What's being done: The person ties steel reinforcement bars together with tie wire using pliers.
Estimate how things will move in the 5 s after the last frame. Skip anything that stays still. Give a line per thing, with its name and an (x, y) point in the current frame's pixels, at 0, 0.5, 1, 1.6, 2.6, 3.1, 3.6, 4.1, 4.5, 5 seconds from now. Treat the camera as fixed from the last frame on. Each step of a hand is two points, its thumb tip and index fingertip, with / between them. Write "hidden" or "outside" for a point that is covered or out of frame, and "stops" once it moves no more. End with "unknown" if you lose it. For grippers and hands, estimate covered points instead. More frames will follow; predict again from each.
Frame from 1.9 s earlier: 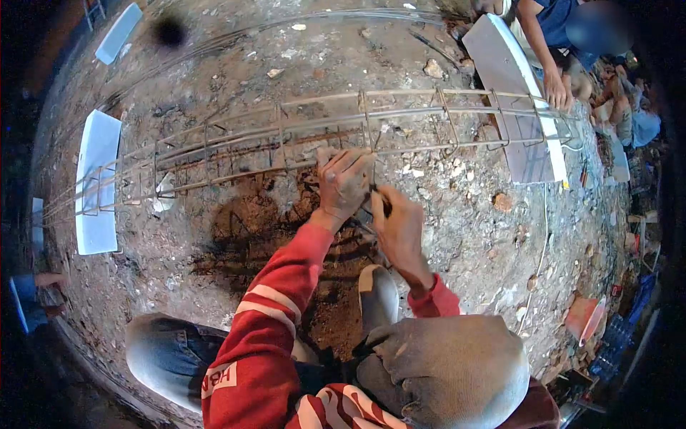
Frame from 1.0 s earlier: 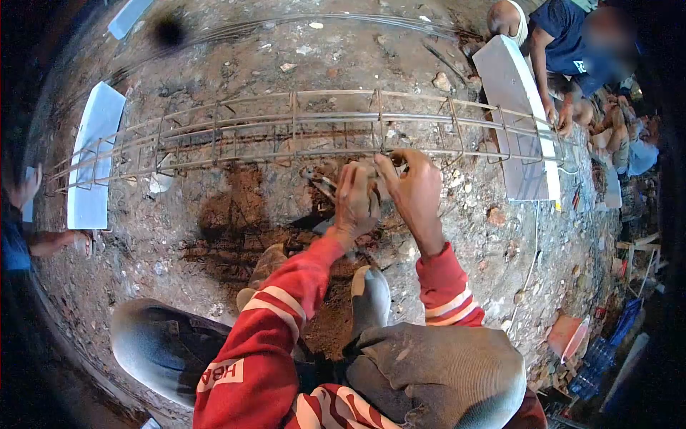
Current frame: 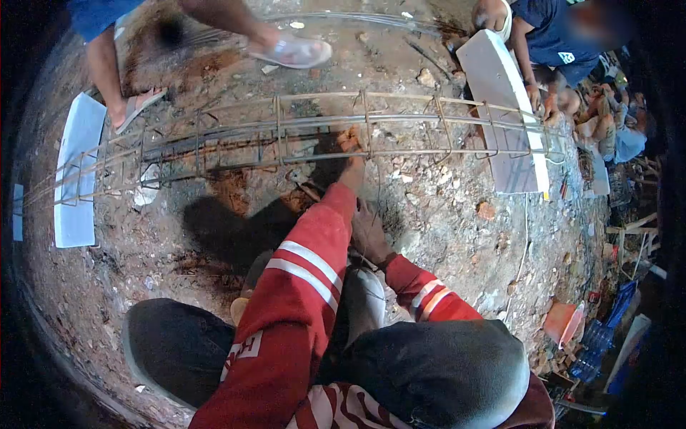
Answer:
steel tie-wire pliers: (312, 193) (371, 269) (406, 207) (389, 185) (394, 192) (382, 197) (384, 193) (381, 189) (386, 215) (394, 196)
left hand: (362, 139)/(367, 139) (366, 133)/(372, 134) (374, 136)/(380, 136) (375, 140)/(382, 141) (364, 151)/(370, 152) (370, 144)/(376, 145) (370, 145)/(376, 147) (365, 151)/(371, 153) stops
right hand: (347, 222)/(351, 198) (392, 283)/(396, 270) (449, 227)/(443, 211) (435, 208)/(433, 193) (382, 243)/(377, 233) (399, 234)/(399, 210) (409, 232)/(399, 202) (390, 213)/(394, 203) (368, 240)/(373, 222) (414, 229)/(416, 205)

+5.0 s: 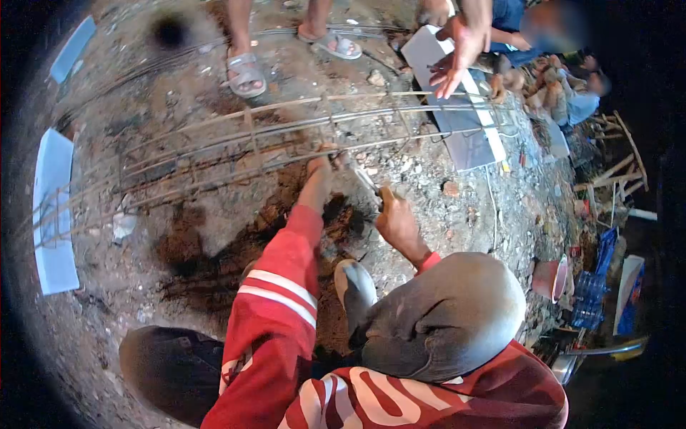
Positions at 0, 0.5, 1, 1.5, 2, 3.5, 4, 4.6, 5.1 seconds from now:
steel tie-wire pliers: (366, 181) (367, 191) (363, 181) (363, 183) (362, 185) (366, 215) (372, 223) (346, 234) (356, 226)
short piece of tie wire: (339, 153) (348, 152) (345, 150) hidden hidden (360, 147) hidden hidden hidden
left hand: (319, 147)/(330, 152) (361, 158)/(376, 153) (316, 137)/(327, 145) (337, 151)/(346, 159) (324, 153)/(344, 163) (366, 151)/(363, 163) (387, 174)/(385, 177) (358, 174)/(359, 185) (373, 188)/(369, 190)
right hand: (388, 212)/(385, 190) (385, 212)/(387, 186) (386, 209)/(387, 184) (382, 205)/(381, 191) (358, 218)/(367, 215) (364, 226)/(366, 228) (383, 236)/(389, 231) (433, 292)/(454, 265) (452, 296)/(472, 272)

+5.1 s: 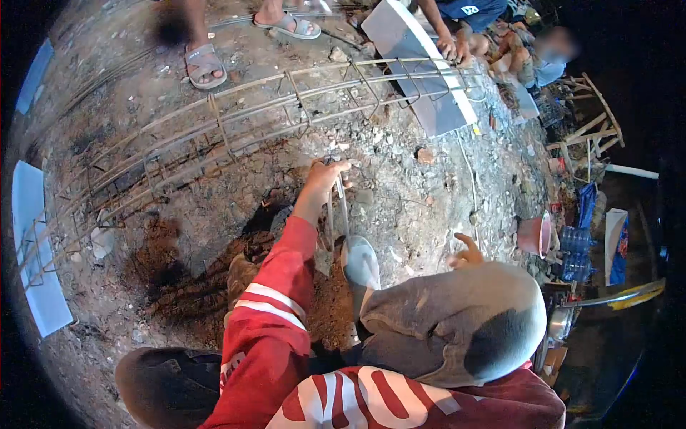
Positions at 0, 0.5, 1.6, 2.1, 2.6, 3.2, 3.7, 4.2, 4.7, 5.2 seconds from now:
short piece of tie wire: hidden hidden (378, 151) (372, 113) (376, 121) (376, 118) (364, 114) (365, 114) (372, 109) (382, 152)
left hand: (348, 161)/(344, 165) (343, 170)/(340, 162) (354, 200)/(341, 158) (376, 103)/(363, 99) (385, 110)/(376, 101) (372, 111)/(356, 106) (373, 109)/(355, 104) (374, 107)/(354, 105) (374, 107)/(353, 105) (385, 144)/(372, 137)
right hand: (444, 259)/(460, 234) (415, 218)/(420, 209) (377, 148)/(372, 152) (367, 120)/(365, 116) (364, 125)/(361, 120) (384, 136)/(387, 130) (358, 118)/(351, 119) (357, 119)/(356, 113) (371, 143)/(374, 135) (361, 178)/(357, 176)

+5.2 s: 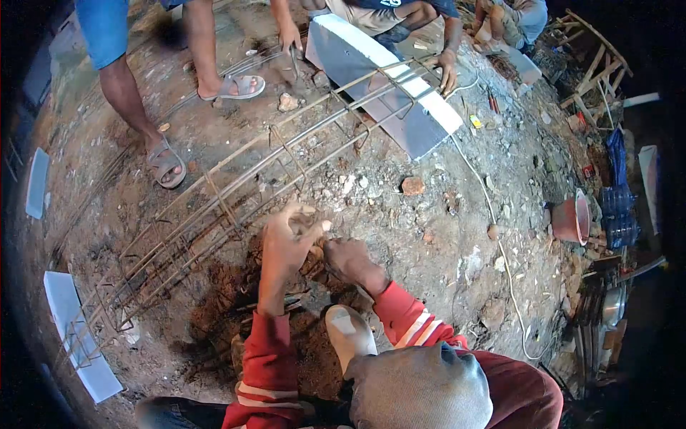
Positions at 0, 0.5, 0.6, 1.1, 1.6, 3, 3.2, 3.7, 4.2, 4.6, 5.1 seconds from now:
short piece of tie wire: (322, 230) (311, 234) (310, 230) (317, 232) (339, 213) (306, 183) (306, 181) (313, 183) (312, 172) (312, 171) (320, 182)
left hand: (321, 222)/(309, 213) (309, 229)/(304, 226) (311, 228)/(309, 223) (316, 224)/(311, 216) (303, 192)/(287, 187) (298, 172)/(291, 175) (297, 172)/(293, 171) (304, 173)/(294, 169) (310, 180)/(300, 173) stops
right hand: (323, 251)/(323, 245) (341, 279)/(324, 250) (324, 269)/(319, 247) (321, 252)/(317, 237) (336, 216)/(330, 217) (313, 190)/(312, 191) (311, 186)/(314, 188) (310, 184)/(312, 188) (321, 164)/(318, 164) (322, 162)/(313, 153) (356, 192)/(349, 181)

